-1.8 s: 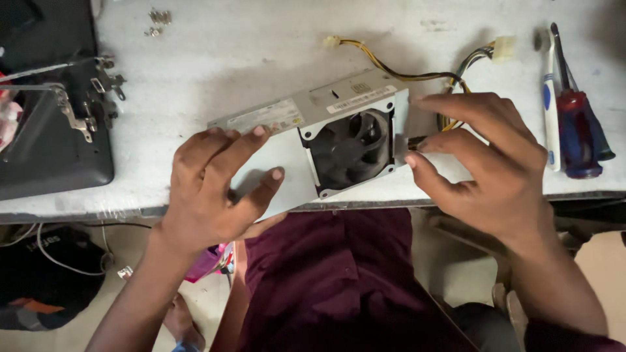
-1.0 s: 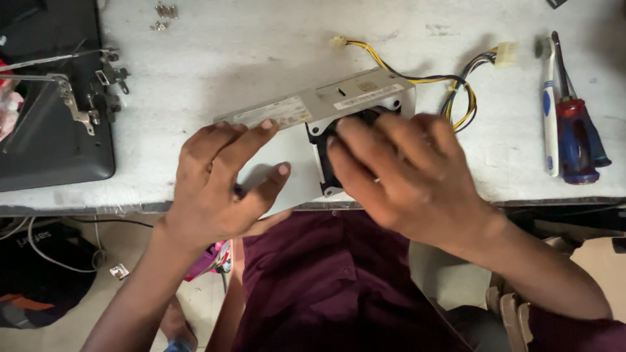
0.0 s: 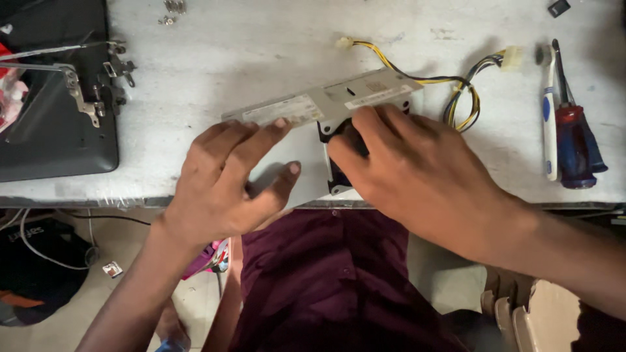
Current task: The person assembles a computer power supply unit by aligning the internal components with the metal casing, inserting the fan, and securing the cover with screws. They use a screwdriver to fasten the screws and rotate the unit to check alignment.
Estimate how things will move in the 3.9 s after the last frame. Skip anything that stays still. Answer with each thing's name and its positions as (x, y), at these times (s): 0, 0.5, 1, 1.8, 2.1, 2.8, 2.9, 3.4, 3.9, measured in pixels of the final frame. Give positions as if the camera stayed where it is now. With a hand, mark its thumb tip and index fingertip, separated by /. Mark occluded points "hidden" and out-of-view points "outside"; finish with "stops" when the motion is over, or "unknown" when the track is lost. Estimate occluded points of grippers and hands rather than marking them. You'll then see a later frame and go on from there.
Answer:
grey metal power supply unit with fan and cables: (321, 143) (321, 144) (327, 143) (329, 136) (330, 135) (329, 136) (329, 137) (327, 139) (319, 115)
left hand: (289, 168)/(287, 171) (291, 173)/(287, 172) (293, 168)/(289, 170) (303, 163)/(307, 139) (301, 164)/(307, 149) (303, 162)/(305, 147) (304, 160)/(304, 147) (308, 178)/(308, 147) (310, 167)/(295, 100)
right hand: (378, 148)/(366, 134) (385, 151)/(377, 142) (389, 156)/(383, 152) (384, 132)/(382, 114) (363, 173)/(384, 132) (368, 178)/(373, 135) (381, 184)/(383, 141) (462, 174)/(477, 158) (448, 146)/(462, 128)

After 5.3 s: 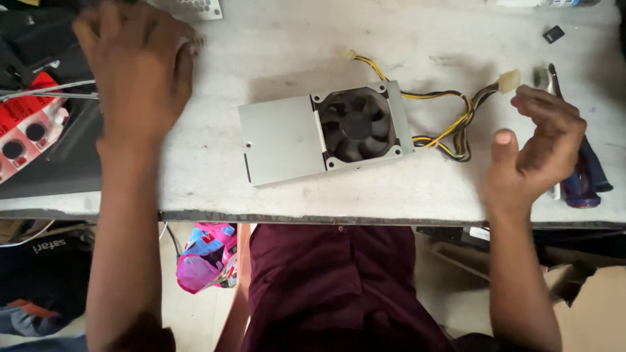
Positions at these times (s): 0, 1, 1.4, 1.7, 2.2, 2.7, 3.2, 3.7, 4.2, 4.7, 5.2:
grey metal power supply unit with fan and cables: (326, 133) (326, 133) (326, 133) (326, 133) (326, 133) (326, 133) (326, 133) (325, 116) (339, 177) (348, 157) (348, 157)
large screwdriver with red and blue handle: (570, 147) (570, 147) (570, 147) (570, 147) (570, 147) (570, 147) (570, 147) (570, 147) (559, 142) stops
left hand: (169, 63)/(175, 52) (164, 51)/(172, 30) (161, 55)/(166, 49) (168, 58)/(180, 46) (164, 63)/(165, 52) (182, 61)/(194, 37) (347, 186)/(371, 141) (326, 149)/(352, 83) (337, 217)/(347, 140) (241, 96)/(234, 54) (154, 56)/(158, 54)
right hand: (492, 133)/(531, 105) (499, 124)/(530, 114) (496, 125)/(527, 113) (497, 124)/(528, 114) (496, 123)/(525, 114) (492, 125)/(515, 118) (487, 130)/(508, 121) (584, 157)/(605, 157) (537, 164)/(576, 156) (544, 161)/(577, 158) (546, 164)/(578, 165)

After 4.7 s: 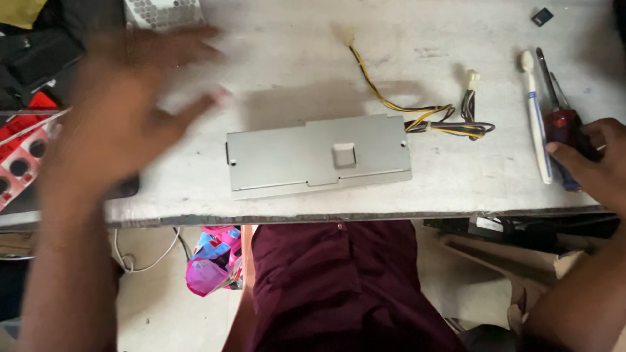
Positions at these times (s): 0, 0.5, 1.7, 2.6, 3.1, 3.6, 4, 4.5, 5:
large screwdriver with red and blue handle: (561, 123) (559, 123) (617, 106) (486, 213) (476, 214) (494, 197) (558, 177) (569, 111) (546, 97)
small metal screw: hidden hidden hidden (314, 160) (324, 154) (325, 154) (370, 150) (416, 146) (415, 137)
left hand: (218, 101)/(206, 60) (139, 68)/(142, 65) (298, 135)/(303, 131) (314, 164)/(312, 152) (324, 155)/(320, 145) (325, 160)/(321, 146) (326, 151)/(330, 127) (377, 197)/(372, 161) (377, 181)/(362, 147)
right hand: (544, 142)/(580, 137) (547, 144)/(581, 143) (574, 141)/(600, 134) (561, 241)/(581, 213) (566, 255)/(567, 242) (589, 210)/(576, 194) outside outside (622, 29)/(606, 32)

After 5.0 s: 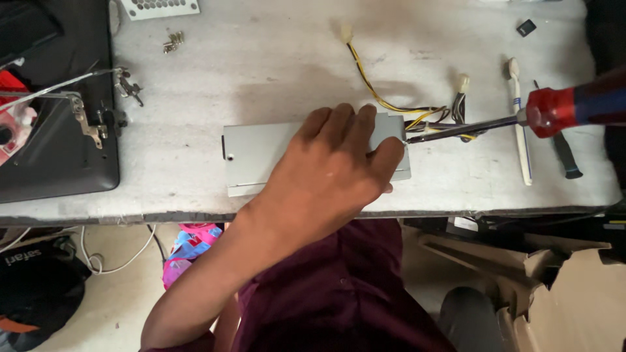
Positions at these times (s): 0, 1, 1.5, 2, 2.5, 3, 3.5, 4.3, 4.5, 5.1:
large screwdriver with red and blue handle: (550, 111) (480, 101) (468, 97) (469, 83) (480, 84) (482, 93) (482, 90) (485, 94) (483, 98) (487, 100)
right hand: (603, 50)/(588, 52) (576, 24)/(564, 33) (565, 13)/(553, 24) (572, 4)/(558, 15) (584, 3)/(568, 17) (575, 23)/(558, 34) (598, 17)/(577, 30) (571, 30)/(551, 43) (598, 19)/(575, 33) (595, 12)/(569, 28)

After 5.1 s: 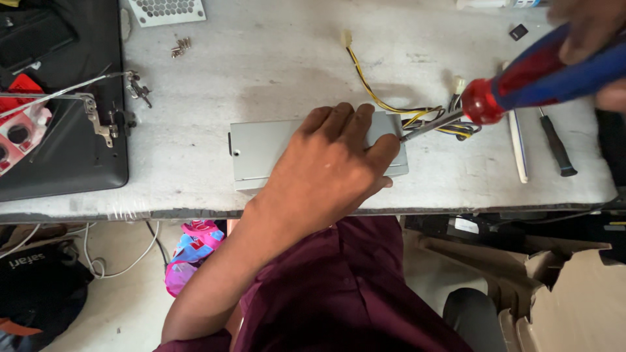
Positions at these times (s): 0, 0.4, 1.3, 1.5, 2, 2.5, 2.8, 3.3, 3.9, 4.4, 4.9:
grey metal power supply unit with fan and cables: (319, 152) (320, 152) (320, 155) (318, 162) (315, 155) (343, 140) stops
large screwdriver with red and blue handle: (483, 101) (485, 97) (477, 95) (471, 100) (504, 86) (556, 55) (531, 104) (534, 100) (480, 161) (472, 182) (475, 194)
small metal screw: (402, 139) (402, 140) (403, 143) (405, 142) (410, 140) (415, 138) stops
small metal screw: hidden hidden hidden hidden hidden hidden hidden hidden (316, 135) (325, 149) (323, 154)
left hand: (383, 182)/(376, 144) (384, 183)/(377, 145) (386, 185)/(380, 142) (384, 190)/(376, 151) (387, 184)/(376, 144) (175, 68)/(182, 62) (159, 71)/(168, 66) (162, 62)/(162, 62) (308, 140)/(304, 128) (321, 151)/(315, 145) (318, 152)/(312, 143)
right hand: (585, 15)/(560, 31) (591, 15)/(566, 32) (591, 18)/(562, 36) (584, 22)/(556, 40) (600, 55)/(566, 65) (610, 116)/(576, 111) (586, 132)/(555, 125) (583, 130)/(553, 121) (571, 185)/(561, 166) (560, 208)/(567, 183) (569, 222)/(585, 192)

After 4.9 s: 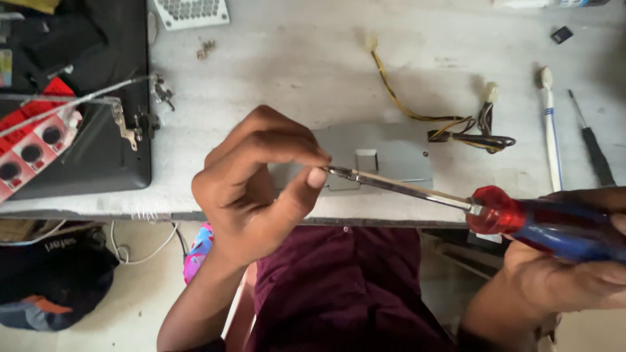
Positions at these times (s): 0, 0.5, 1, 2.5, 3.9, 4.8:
large screwdriver with red and blue handle: (494, 210) (470, 221) (466, 216) (341, 103) (165, 107) (235, 127)
small metal screw: (326, 168) (290, 161) (295, 174) (270, 162) hidden (253, 192)
left hand: (321, 166)/(314, 157) (289, 158)/(284, 155) (300, 169)/(292, 162) (288, 207)/(279, 131) (282, 204)/(276, 141) (286, 204)/(275, 127)
right hand: (598, 250)/(620, 217) (561, 261)/(577, 232) (551, 265)/(542, 232) (408, 77)/(382, 76) (175, 136)/(109, 65) (185, 118)/(196, 17)

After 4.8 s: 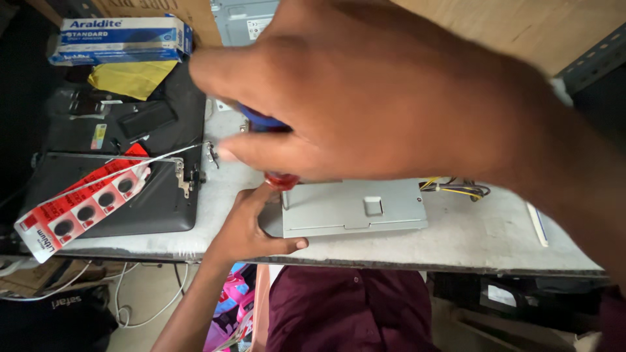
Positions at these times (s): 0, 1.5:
right hand: (251, 160)/(264, 109) (272, 164)/(285, 114)

